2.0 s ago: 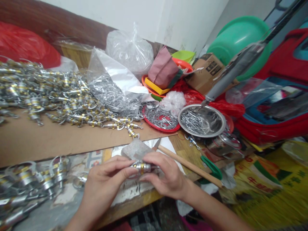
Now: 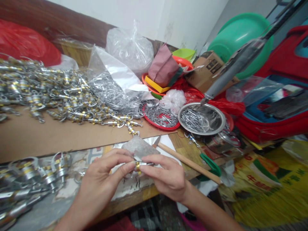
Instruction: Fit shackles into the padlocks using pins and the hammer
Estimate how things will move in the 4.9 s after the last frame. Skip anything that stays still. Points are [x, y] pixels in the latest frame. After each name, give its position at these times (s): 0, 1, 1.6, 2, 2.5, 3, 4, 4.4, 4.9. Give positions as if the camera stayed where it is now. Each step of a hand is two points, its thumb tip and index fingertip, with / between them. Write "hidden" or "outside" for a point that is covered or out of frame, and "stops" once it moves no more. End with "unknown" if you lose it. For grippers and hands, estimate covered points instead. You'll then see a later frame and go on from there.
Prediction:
wooden-handled hammer: [184, 160] [184, 160] [184, 160] [184, 160] [184, 160] [179, 156] [185, 162] stops
left hand: [136, 162]/[138, 167] [139, 163]/[127, 141] [139, 164]/[127, 142] [138, 164]/[127, 142] [139, 164]/[128, 142] [138, 164]/[127, 142] [137, 163]/[136, 165] [138, 162]/[140, 163] [137, 164]/[134, 147]
right hand: [151, 170]/[138, 170] [165, 122]/[161, 121] [144, 161]/[143, 163] [140, 161]/[143, 164] [132, 154]/[131, 155] [175, 157]/[172, 150] [169, 130]/[166, 130] [161, 122]/[158, 118] [139, 161]/[136, 161]

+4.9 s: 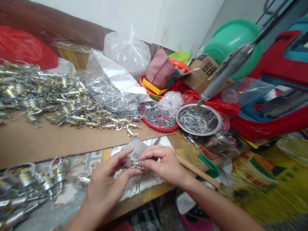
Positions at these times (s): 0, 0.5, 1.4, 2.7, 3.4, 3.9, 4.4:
wooden-handled hammer: [185, 164] [185, 164] [185, 164] [185, 164] [185, 164] [182, 162] [176, 169]
silver and brass padlock: [137, 166] [140, 169] [144, 172] [138, 165] [136, 167] [137, 169] [139, 169]
left hand: [137, 167]/[133, 150] [139, 169]/[145, 167] [140, 170]/[141, 175] [139, 164]/[127, 146] stops
right hand: [139, 163]/[136, 164] [143, 166]/[139, 165] [154, 175]/[142, 175] [163, 121]/[161, 121] [145, 171]/[135, 170] [170, 156]/[168, 150] [169, 170]/[155, 155]

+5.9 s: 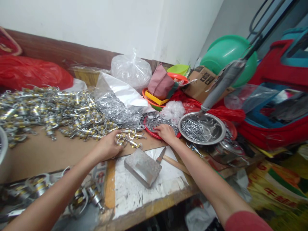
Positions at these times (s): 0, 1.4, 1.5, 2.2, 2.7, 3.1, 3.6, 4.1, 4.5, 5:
silver and brass padlock: [120, 141] [144, 173] [145, 174] [142, 174] [143, 177] [142, 181] [140, 176] [139, 179] [140, 180] [137, 180]
left hand: [126, 146]/[123, 133] [136, 174]/[137, 176] [136, 175]/[138, 176] [137, 175]/[142, 173] [138, 175]/[139, 177] [138, 179]/[140, 183] [140, 175]/[131, 157] [137, 178]/[131, 153] stops
right hand: [155, 130]/[153, 129] [162, 127]/[160, 128] [159, 131]/[157, 131] [145, 170]/[146, 161] [153, 185]/[143, 182] [153, 183]/[142, 183] [154, 141]/[150, 140] [157, 131]/[157, 129] [148, 168]/[139, 173] [148, 179]/[131, 176]

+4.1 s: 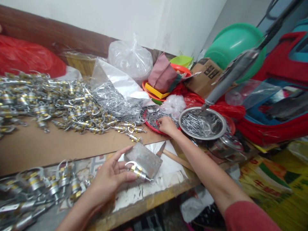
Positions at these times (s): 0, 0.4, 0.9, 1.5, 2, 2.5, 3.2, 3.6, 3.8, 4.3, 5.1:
wooden-handled hammer: [183, 162] [183, 162] [183, 162] [189, 167] [176, 170] [181, 164] [189, 171] stops
left hand: [139, 173]/[132, 148] [139, 174]/[133, 147] [139, 173]/[134, 148] [139, 173]/[133, 148] [138, 173]/[132, 146] [138, 171]/[139, 167] [137, 169]/[138, 159] [137, 169]/[137, 152] [138, 170]/[141, 164] [136, 170]/[141, 169] [142, 171]/[138, 157]
right hand: [158, 125]/[158, 124] [150, 163]/[140, 167] [149, 173]/[132, 170] [179, 162]/[177, 158] [170, 173]/[154, 159] [168, 151]/[164, 149] [157, 132]/[153, 131] [147, 164]/[136, 166] [146, 166]/[136, 171] [144, 172]/[139, 166] [146, 175]/[142, 169]

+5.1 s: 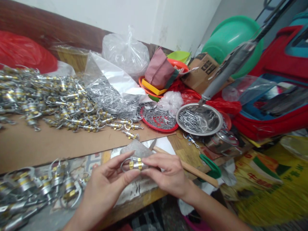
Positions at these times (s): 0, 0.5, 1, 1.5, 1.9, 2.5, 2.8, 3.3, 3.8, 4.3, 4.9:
wooden-handled hammer: [185, 166] [185, 166] [185, 166] [185, 166] [179, 161] [176, 168] [181, 160] [186, 165] stops
silver and brass padlock: [136, 166] [138, 173] [137, 171] [134, 171] [137, 171] [137, 171] [137, 171] [141, 166] [142, 166] [133, 162] [135, 165]
left hand: [137, 168]/[134, 154] [134, 162]/[123, 144] [131, 164]/[119, 144] [133, 163]/[120, 143] [132, 165]/[120, 144] [133, 164]/[119, 143] [133, 165]/[130, 153] [133, 164]/[136, 164] [134, 169]/[140, 164] [133, 164]/[136, 155] [133, 168]/[144, 158]
right hand: [141, 172]/[137, 166] [158, 123]/[156, 115] [148, 137]/[145, 139] [138, 167]/[128, 167] [165, 156]/[163, 145] [171, 171]/[153, 157] [171, 158]/[165, 146] [156, 121]/[157, 119] [159, 119]/[157, 120] [140, 162]/[136, 166] [135, 161]/[133, 168]

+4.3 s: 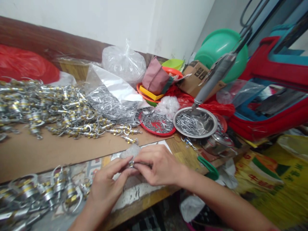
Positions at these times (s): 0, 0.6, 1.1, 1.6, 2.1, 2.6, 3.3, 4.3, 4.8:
wooden-handled hammer: [182, 168] [182, 168] [182, 168] [182, 168] [182, 168] [182, 168] [182, 168] [179, 159] [174, 175]
silver and brass padlock: [133, 165] [135, 168] [134, 166] [136, 167] [133, 169] [138, 176] stops
left hand: [133, 167]/[135, 158] [133, 171]/[143, 161] [132, 168]/[137, 160] [131, 165]/[132, 167] [135, 170]/[130, 155] [139, 171]/[127, 151] [136, 172]/[125, 150] [136, 172]/[125, 150] [138, 170]/[125, 149]
right hand: [139, 165]/[136, 168] [134, 164]/[133, 171] [136, 161]/[135, 167] [147, 175]/[136, 174] [140, 178]/[134, 174] [153, 123]/[155, 120] [142, 169]/[141, 171] [171, 158]/[167, 150] [168, 173]/[153, 162]

